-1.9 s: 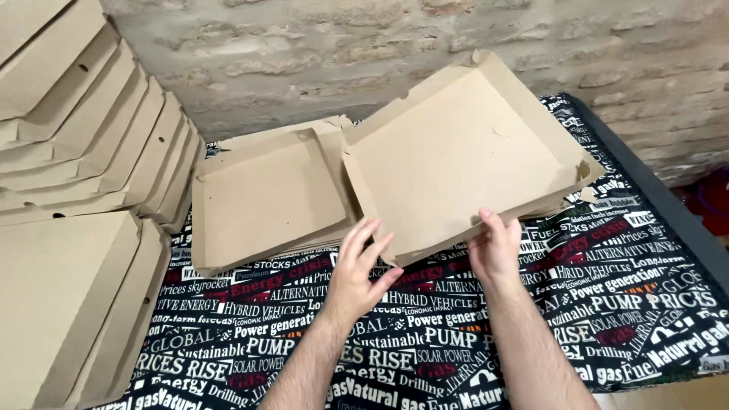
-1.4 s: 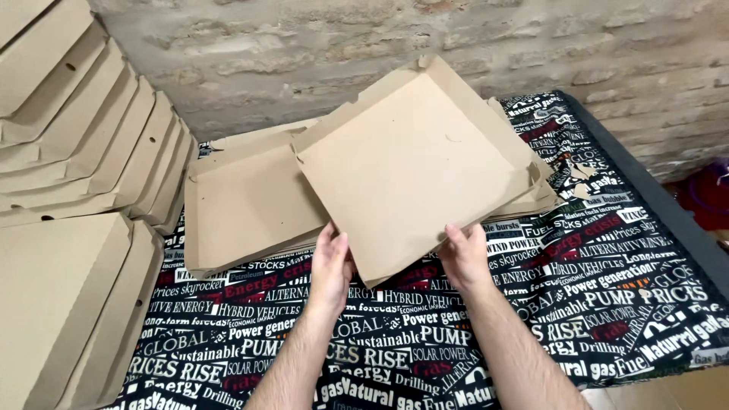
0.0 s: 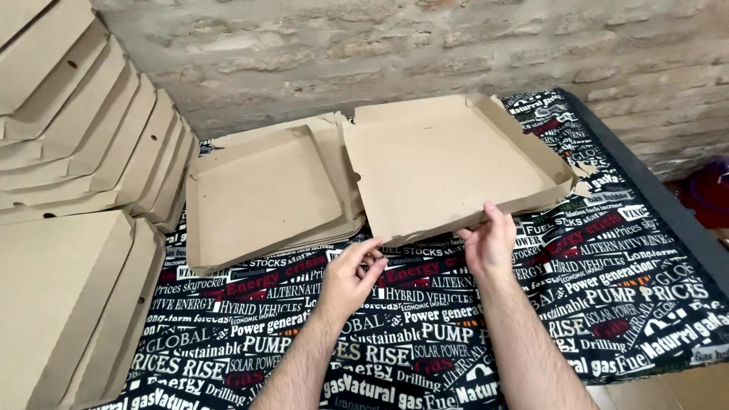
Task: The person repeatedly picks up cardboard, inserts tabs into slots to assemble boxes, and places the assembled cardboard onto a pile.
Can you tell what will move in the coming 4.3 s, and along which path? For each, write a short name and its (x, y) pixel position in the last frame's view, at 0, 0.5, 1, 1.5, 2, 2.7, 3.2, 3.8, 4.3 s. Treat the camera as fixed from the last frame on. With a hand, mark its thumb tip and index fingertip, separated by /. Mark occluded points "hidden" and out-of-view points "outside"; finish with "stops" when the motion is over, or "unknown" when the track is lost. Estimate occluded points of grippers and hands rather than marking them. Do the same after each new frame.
cardboard pizza box lid: (450, 169) (442, 174) (436, 174) (420, 179) (416, 203) (447, 174) (435, 170) (432, 170) (463, 147)
left hand: (385, 264)/(380, 243) (381, 254)/(380, 253) (363, 244)/(353, 234) (325, 232)/(318, 220) (290, 225)/(311, 219) (391, 265)/(390, 263) (391, 263)/(392, 264) (394, 270)/(394, 264) (227, 273)/(206, 257)
right hand: (490, 207)/(490, 203) (478, 211)/(478, 205) (476, 214)/(475, 207) (550, 213)/(492, 186) (507, 203)/(496, 208) (486, 208)/(486, 209) (467, 212)/(469, 209) (466, 211)/(468, 207) (503, 185)/(498, 197)

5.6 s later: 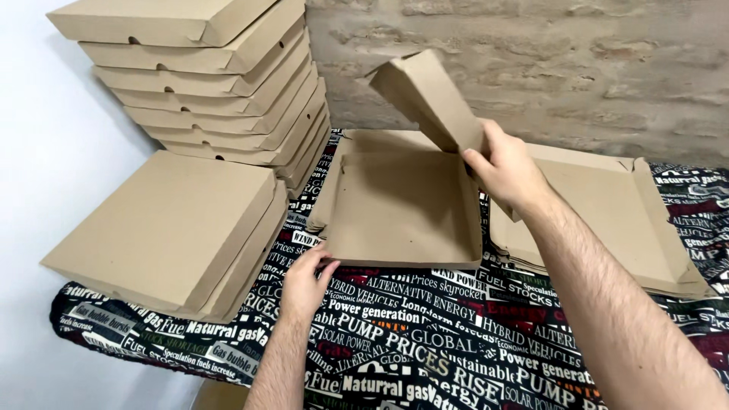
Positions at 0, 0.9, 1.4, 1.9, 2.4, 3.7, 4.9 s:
cardboard pizza box lid: (439, 114) (396, 203) (403, 205) (405, 206) (398, 211) (154, 221) (167, 212)
cardboard pizza box base: (402, 211) (359, 258) hidden hidden hidden hidden hidden
cardboard pizza box base: (382, 141) (382, 141) (382, 141) (382, 141) (382, 141) (382, 141) (413, 186)
left hand: (337, 264)/(330, 258) (338, 264)/(305, 235) (339, 269)/(335, 240) (334, 273)/(331, 241) (318, 249)/(312, 244) (80, 264)/(79, 263) (395, 244)/(394, 239)
right hand: (465, 152)/(473, 127) (401, 256)/(393, 228) (405, 275)/(397, 238) (495, 234)/(487, 249) (468, 256)/(471, 266) (455, 270)/(450, 278) (440, 291)/(440, 292)

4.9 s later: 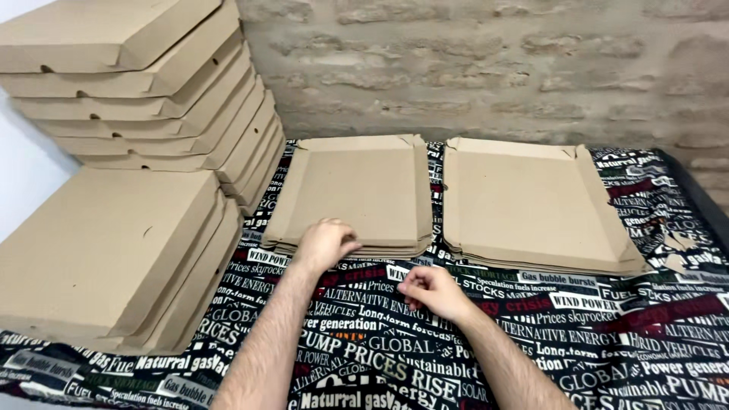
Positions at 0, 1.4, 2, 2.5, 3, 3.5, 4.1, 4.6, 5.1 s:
cardboard pizza box base: (355, 191) (440, 213) (442, 207) (418, 222) (425, 254) (425, 249) (399, 224) (380, 253) (362, 227)
left hand: (355, 248)/(354, 243) (375, 277)/(371, 270) (384, 277)/(381, 272) (285, 243)/(307, 242) (333, 249)/(343, 244) (335, 254)/(338, 244) (344, 262)/(328, 245) (305, 314)/(283, 262) (319, 304)/(277, 263)
right hand: (401, 289)/(402, 290) (489, 234)/(483, 242) (482, 233)/(478, 237) (525, 223)/(510, 232) (544, 218)/(501, 228) (562, 221)/(499, 231) (466, 240)/(481, 247) (465, 226)/(464, 223) (441, 234)/(441, 218)

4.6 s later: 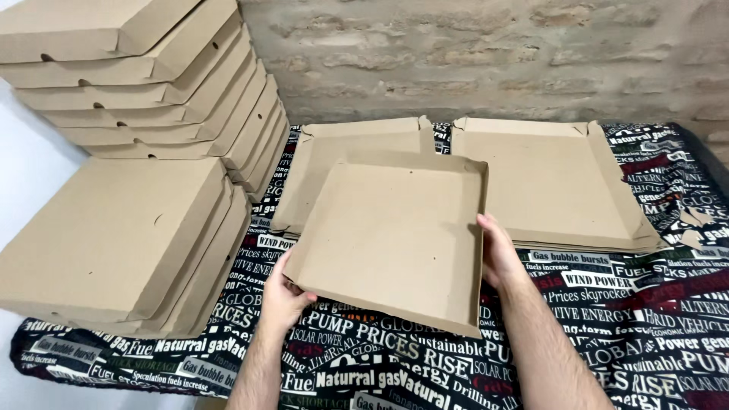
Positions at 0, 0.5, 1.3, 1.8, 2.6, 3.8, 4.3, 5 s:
cardboard pizza box base: (391, 237) (372, 211) (356, 219) (359, 211) stops
cardboard pizza box lid: (544, 182) (544, 182) (544, 182) (544, 182) (555, 171) hidden hidden hidden
left hand: (315, 298)/(293, 247) (329, 288)/(287, 247) (310, 274)/(275, 258) (324, 278)/(286, 247) (317, 275)/(303, 259) (492, 222)/(496, 214) (491, 241)/(480, 222) (410, 260)/(399, 250)
right hand: (476, 211)/(475, 208) (452, 219)/(451, 204) (419, 298)/(429, 228) (488, 225)/(494, 215) (521, 229)/(522, 226) (550, 217)/(554, 217) (542, 262)/(544, 257) (635, 228)/(617, 241)

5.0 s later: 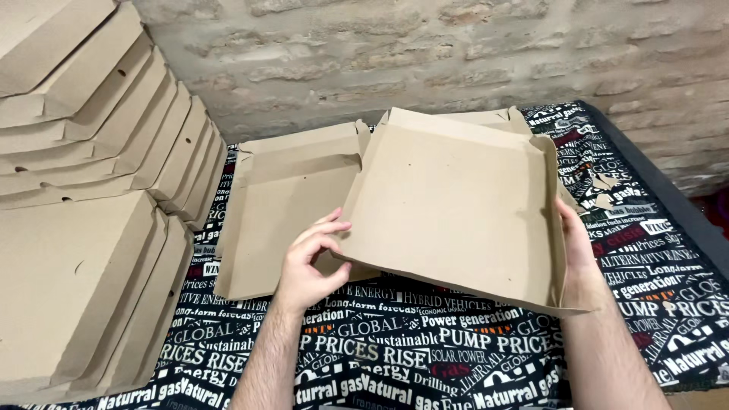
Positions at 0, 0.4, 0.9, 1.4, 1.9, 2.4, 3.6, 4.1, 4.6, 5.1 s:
cardboard pizza box lid: (456, 205) (480, 169) (474, 176) (475, 174) (471, 172) (472, 163) (435, 198) (473, 166) (466, 182) (462, 175)
left hand: (352, 264)/(339, 257) (417, 265)/(406, 230) (428, 267)/(423, 267) (422, 262)/(417, 267) (421, 261)/(416, 264) (396, 249)/(374, 230) (303, 230)/(326, 218) (430, 273)/(427, 251) (413, 260)/(415, 260) (415, 260)/(414, 260)
right hand: (545, 201)/(534, 215) (529, 202)/(526, 202) (510, 216)/(509, 216) (511, 218)/(509, 213) (507, 220)/(504, 214) (508, 229)/(507, 219) (550, 199)/(514, 189) (498, 227)/(505, 218) (497, 219)/(497, 214) (484, 230)/(491, 221)

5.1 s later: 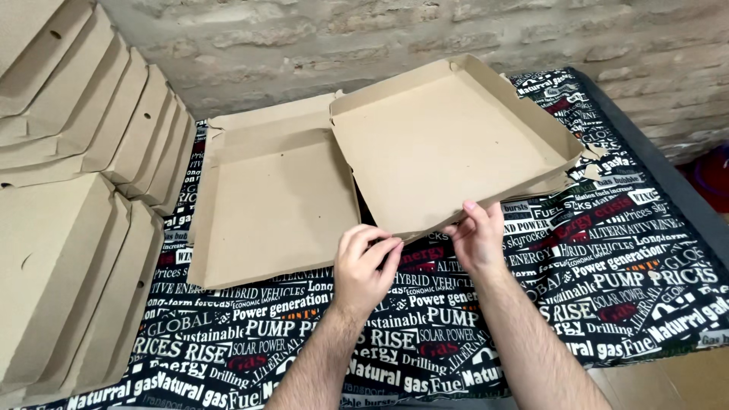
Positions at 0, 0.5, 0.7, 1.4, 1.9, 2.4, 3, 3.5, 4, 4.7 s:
cardboard pizza box base: (279, 208) (279, 208) (279, 208) (279, 208) (279, 208) (250, 216) (243, 213) (243, 215) (239, 220) (217, 246)
cardboard pizza box lid: (448, 148) (440, 145) (434, 149) (433, 182) (422, 190) (470, 104) (398, 58) (317, 84) (241, 140) (230, 169)
left hand: (399, 241)/(398, 241) (369, 227)/(348, 209) (373, 229)/(348, 214) (326, 226)/(321, 204) (318, 225)/(313, 205) (219, 278)/(190, 253) (230, 286)/(199, 268) (230, 280)/(208, 267) (236, 283)/(213, 268) (230, 280)/(208, 268)
right hand: (470, 206)/(477, 196) (467, 210)/(474, 195) (457, 208)/(467, 183) (557, 186)/(520, 176) (512, 189)/(497, 190) (527, 130)/(521, 134) (431, 77)/(436, 62) (342, 106)/(351, 73) (270, 158)/(267, 132) (250, 198)/(253, 177)

